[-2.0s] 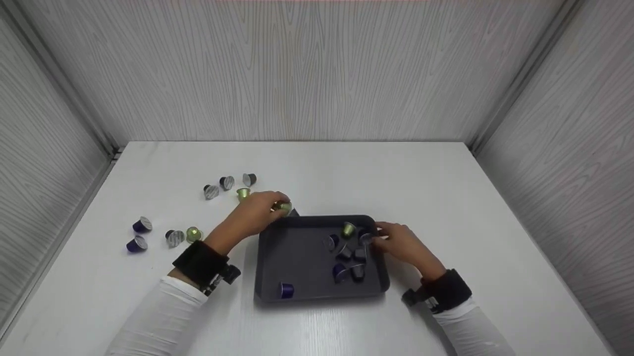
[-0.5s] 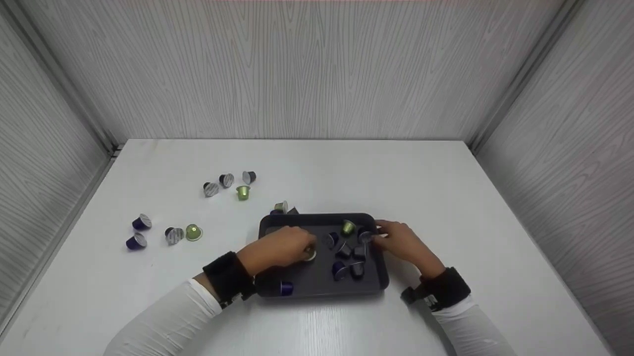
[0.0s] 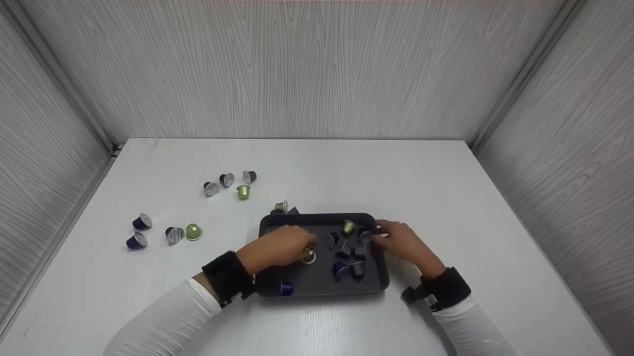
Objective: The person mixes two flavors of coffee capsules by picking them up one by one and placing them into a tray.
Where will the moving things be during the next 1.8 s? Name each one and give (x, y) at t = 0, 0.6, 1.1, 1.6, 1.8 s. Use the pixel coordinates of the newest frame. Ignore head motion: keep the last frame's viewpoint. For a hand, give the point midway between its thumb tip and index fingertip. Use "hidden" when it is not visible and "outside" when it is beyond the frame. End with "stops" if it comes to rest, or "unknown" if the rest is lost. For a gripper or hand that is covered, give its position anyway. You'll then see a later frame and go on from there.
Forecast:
left hand: (305, 248) (302, 218) (292, 198) (287, 193) (284, 193)

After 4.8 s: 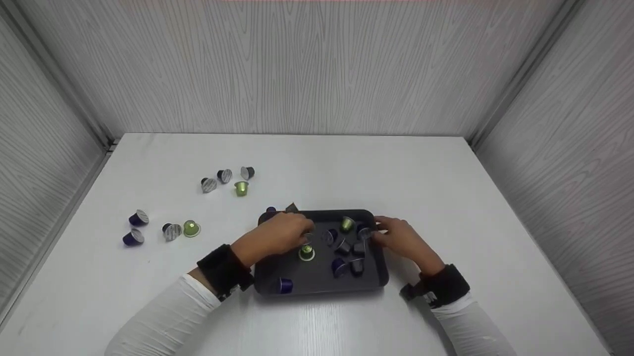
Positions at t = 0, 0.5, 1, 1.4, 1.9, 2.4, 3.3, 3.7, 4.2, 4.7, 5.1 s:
green coffee capsule: (306, 237) (308, 246) (310, 255) (312, 263) stops
left hand: (305, 232) (317, 250) (319, 251) (317, 229) (308, 204) (302, 193) (302, 203) (298, 203) (294, 203) (292, 204) (292, 197)

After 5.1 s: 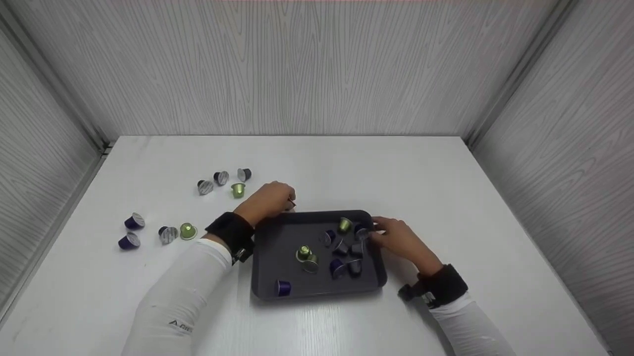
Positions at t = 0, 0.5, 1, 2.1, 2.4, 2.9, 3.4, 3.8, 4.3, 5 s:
black coffee capsule: (290, 204) (286, 194) (285, 198) (284, 221) (283, 229) (287, 248) (286, 262) stops
left hand: (289, 198) (287, 192) (284, 197) (283, 218) (282, 226) (287, 243) (288, 245) (283, 219) (278, 200) (271, 203)

